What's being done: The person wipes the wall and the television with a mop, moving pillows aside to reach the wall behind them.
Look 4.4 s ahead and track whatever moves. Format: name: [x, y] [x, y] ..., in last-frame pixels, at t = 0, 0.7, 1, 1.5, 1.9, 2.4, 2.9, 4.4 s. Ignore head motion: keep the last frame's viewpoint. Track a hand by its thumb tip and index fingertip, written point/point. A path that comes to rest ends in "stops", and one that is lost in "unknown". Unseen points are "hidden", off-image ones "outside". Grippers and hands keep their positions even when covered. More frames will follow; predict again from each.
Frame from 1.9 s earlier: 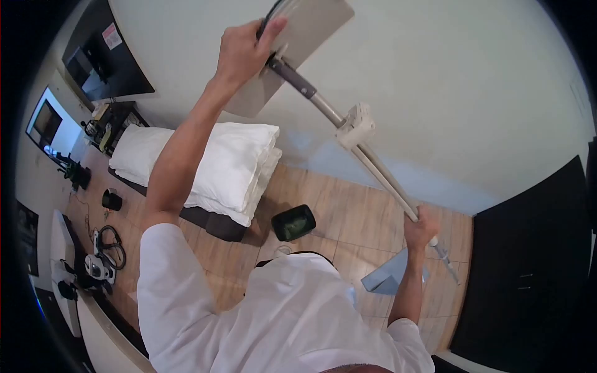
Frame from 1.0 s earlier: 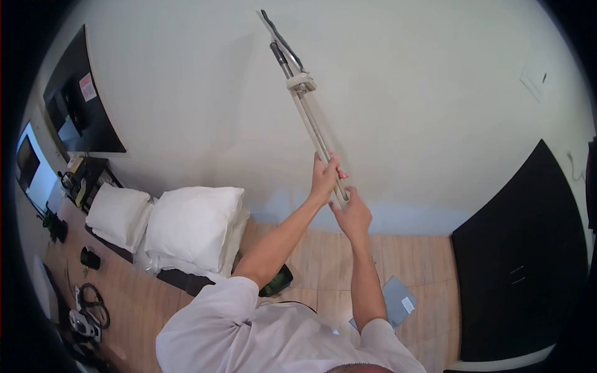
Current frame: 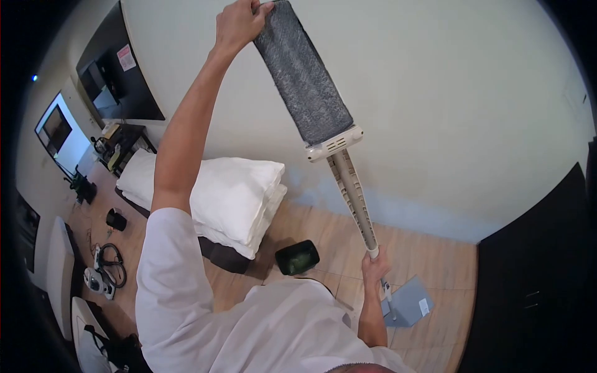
long-handled flat mop: [349, 185] [354, 184] [371, 190] [382, 172] [344, 175] [318, 151] hidden hidden
left hand: [269, 4]/[254, 8] [356, 145]/[357, 147] [344, 116]/[341, 121] [361, 93]/[358, 99] [347, 112]/[336, 115] [328, 123]/[315, 109] unknown
right hand: [369, 250]/[373, 250] [364, 239]/[371, 233] [407, 282]/[419, 282] [420, 295]/[421, 306] [360, 322]/[364, 329] [321, 300]/[330, 300] unknown

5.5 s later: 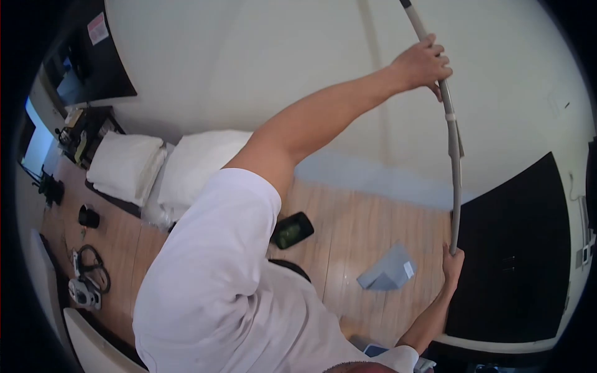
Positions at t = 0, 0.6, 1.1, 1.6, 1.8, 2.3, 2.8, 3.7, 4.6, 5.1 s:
long-handled flat mop: [440, 79] [397, 185] [385, 191] [353, 176] [338, 181] [327, 194] [328, 211] hidden hidden [293, 116]
left hand: [438, 94]/[436, 70] [402, 214]/[401, 194] [388, 208]/[381, 188] [352, 180]/[343, 177] [339, 189]/[334, 190] [326, 202]/[324, 202] [326, 214]/[325, 214] unknown
right hand: [445, 241]/[448, 254] [442, 326]/[445, 333] [485, 333]/[494, 340] [468, 239]/[487, 250] [414, 222]/[430, 230] [369, 226]/[379, 232] [375, 286]/[386, 297] unknown

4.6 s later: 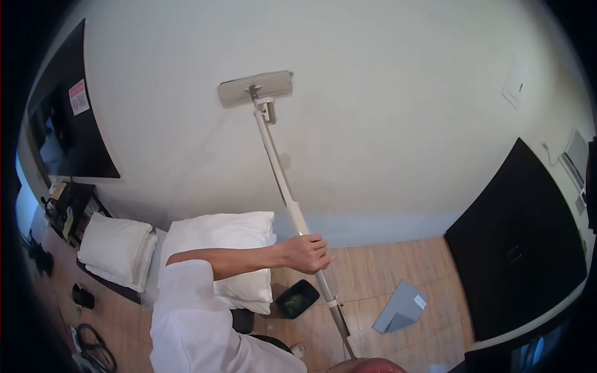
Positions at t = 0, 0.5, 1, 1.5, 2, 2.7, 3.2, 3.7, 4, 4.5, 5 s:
long-handled flat mop: hidden [274, 191] [247, 93] outside outside outside outside [348, 13] [376, 83] [384, 179] [358, 215]

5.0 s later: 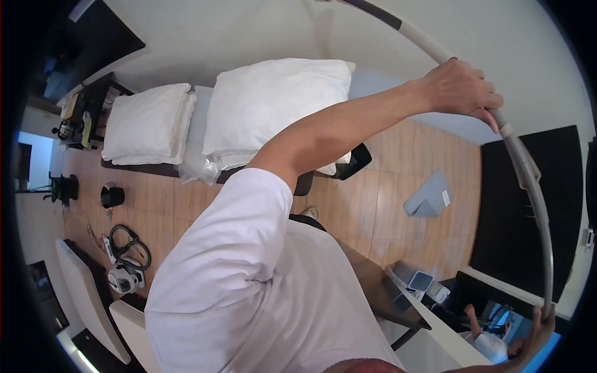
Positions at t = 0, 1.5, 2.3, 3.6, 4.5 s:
long-handled flat mop: [490, 110] [324, 39] [317, 54] [263, 149] [264, 140]
left hand: [493, 132]/[484, 101] [327, 58]/[328, 57] [321, 73]/[320, 72] [315, 99]/[315, 101] [270, 178]/[270, 171]
right hand: [545, 304]/[548, 305] outside outside unknown

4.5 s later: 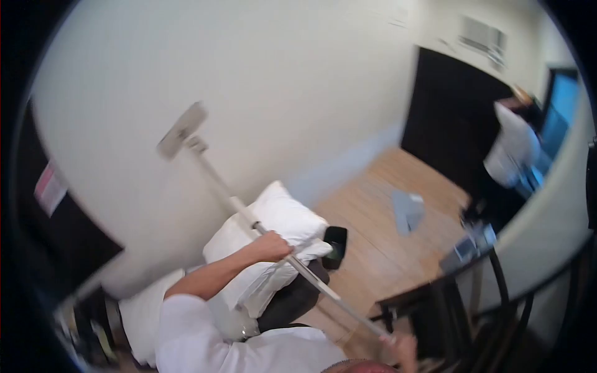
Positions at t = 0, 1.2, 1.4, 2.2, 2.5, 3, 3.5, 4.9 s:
long-handled flat mop: [266, 235] [215, 188] [192, 150] [134, 5] outside outside outside outside
left hand: [285, 252]/[282, 249] [242, 222]/[240, 221] [214, 182]/[214, 174] [171, 51]/[169, 19] [160, 12]/outside outside outside outside
right hand: [380, 337]/[393, 339] [302, 289]/[305, 295] [290, 283]/[293, 288] [189, 85]/[198, 80] [167, 45]/[176, 38] [181, 28]/[191, 19] [175, 31]/[183, 21] [144, 48]/[152, 33]

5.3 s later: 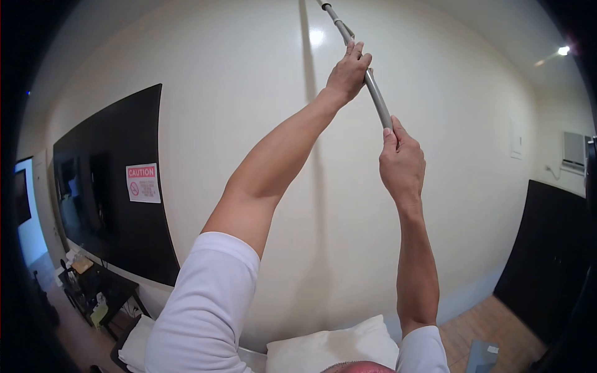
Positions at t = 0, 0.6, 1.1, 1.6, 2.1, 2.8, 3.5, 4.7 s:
long-handled flat mop: [350, 39] [356, 36] [355, 16] outside outside [384, 15] outside [354, 23]
left hand: [371, 66]/[365, 60] [376, 74]/[366, 67] [368, 63]/[364, 54] [346, 42]/[341, 33] [390, 18]/[366, 16] [381, 39]/[364, 25] [339, 18]/[323, 8] [357, 44]/[343, 32]
right hand: [392, 130]/[394, 121] [381, 138]/[387, 128] [363, 151]/[375, 134] [346, 170]/[369, 127] [448, 136]/[437, 143] [411, 125]/[391, 117] [391, 164]/[369, 135] [402, 119]/[389, 114]

